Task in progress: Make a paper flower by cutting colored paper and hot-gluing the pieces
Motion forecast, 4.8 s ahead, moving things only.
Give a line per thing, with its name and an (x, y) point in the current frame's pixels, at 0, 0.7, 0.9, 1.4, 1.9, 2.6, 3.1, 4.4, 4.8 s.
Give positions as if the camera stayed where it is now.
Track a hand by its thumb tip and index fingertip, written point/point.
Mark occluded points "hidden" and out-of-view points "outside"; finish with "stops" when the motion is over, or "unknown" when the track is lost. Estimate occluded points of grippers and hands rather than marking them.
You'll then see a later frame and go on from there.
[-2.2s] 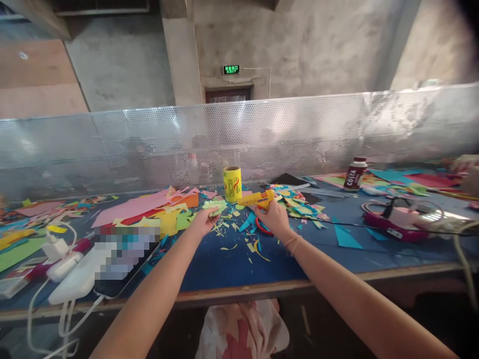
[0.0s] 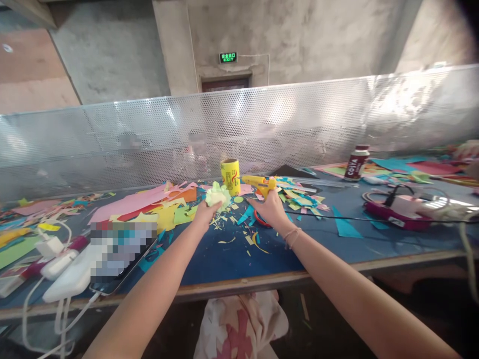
light green paper flower: (218, 196) (234, 196) (234, 196) (237, 195) (230, 193) (215, 195) hidden (216, 198) (219, 198)
yellow hot glue gun: (260, 183) (257, 185) (257, 185) (257, 187) (256, 186) (253, 192) stops
left hand: (223, 201)/(217, 200) (238, 203)/(234, 205) (238, 203)/(235, 205) (239, 204)/(237, 202) (232, 201)/(230, 202) (217, 195)/(216, 199) unknown

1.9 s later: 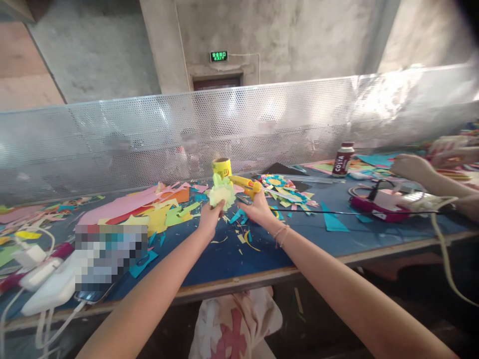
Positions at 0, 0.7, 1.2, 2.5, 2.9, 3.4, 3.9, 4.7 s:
light green paper flower: (222, 192) (207, 195) hidden (208, 198) (211, 198) (209, 195) (224, 194) (228, 193)
yellow hot glue gun: (247, 184) (244, 190) (243, 193) (241, 193) (243, 192) (247, 189) (251, 182) (248, 185)
left hand: (224, 200)/(222, 201) (209, 195)/(208, 198) unknown
right hand: (239, 202)/(246, 183) (241, 199)/(246, 191) (242, 200)/(245, 193) (246, 201)/(246, 197) (245, 200)/(249, 192) (242, 199)/(251, 188) (241, 200)/(248, 183) (237, 203)/(244, 185)

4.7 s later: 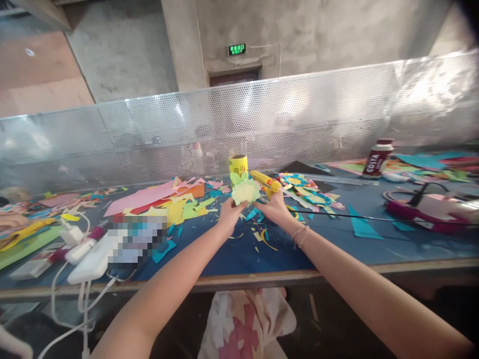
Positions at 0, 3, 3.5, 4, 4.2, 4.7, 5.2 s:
light green paper flower: (245, 189) (216, 193) (219, 194) (216, 186) (222, 187) (227, 191) (228, 191)
yellow hot glue gun: (266, 182) (311, 182) (320, 188) (334, 197) stops
left hand: (249, 201)/(246, 196) (216, 196)/(213, 195) (219, 196)/(216, 195) (216, 192)/(213, 189) (219, 194)/(216, 189) (224, 196)/(221, 189) (221, 192)/(220, 192)
right hand: (253, 200)/(261, 182) (316, 190)/(310, 184) unknown

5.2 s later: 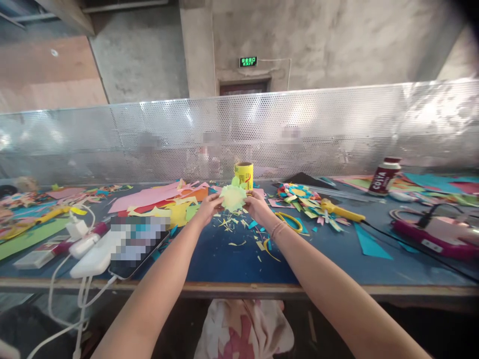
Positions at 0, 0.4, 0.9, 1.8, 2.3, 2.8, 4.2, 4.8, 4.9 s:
light green paper flower: (234, 196) (234, 198) (235, 199) (232, 204) (231, 207) (233, 207) (235, 209) (234, 196) (234, 196)

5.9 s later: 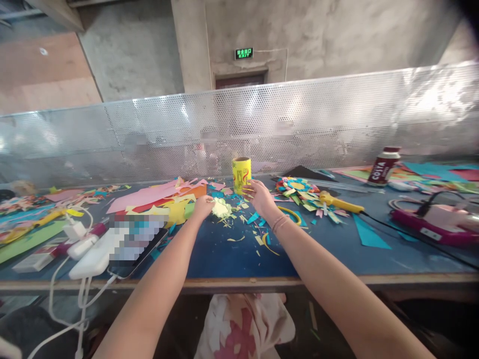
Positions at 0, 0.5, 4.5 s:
light green paper flower: (221, 208) (220, 205) (205, 188)
left hand: (216, 205)/(214, 201) (214, 201)/(214, 196) (200, 190)/(198, 183)
right hand: (249, 182)/(251, 183) (240, 206)/(237, 201) (252, 192)/(250, 191)

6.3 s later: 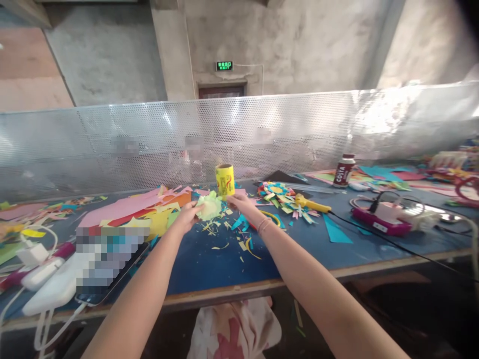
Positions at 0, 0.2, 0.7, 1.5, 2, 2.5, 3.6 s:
light green paper flower: (210, 206) (209, 213) (212, 222) stops
red and yellow scissors: (268, 220) (268, 220) (268, 220) (268, 220) (267, 212) (248, 186) (234, 190)
blue paper piece: (240, 222) (240, 222) (240, 222) (240, 222) (240, 222) (233, 196) (215, 198)
left hand: (209, 204)/(206, 204) (209, 210)/(206, 211) (199, 205)/(198, 205) (197, 206)/(198, 208) (197, 206)/(199, 208) (217, 206)/(215, 204) (215, 203)/(212, 203)
right hand: (229, 195)/(231, 201) (247, 200)/(248, 198) (262, 223)/(258, 211) (259, 223)/(265, 198) (265, 218)/(267, 195) (237, 194)/(247, 180) (229, 198)/(237, 183)

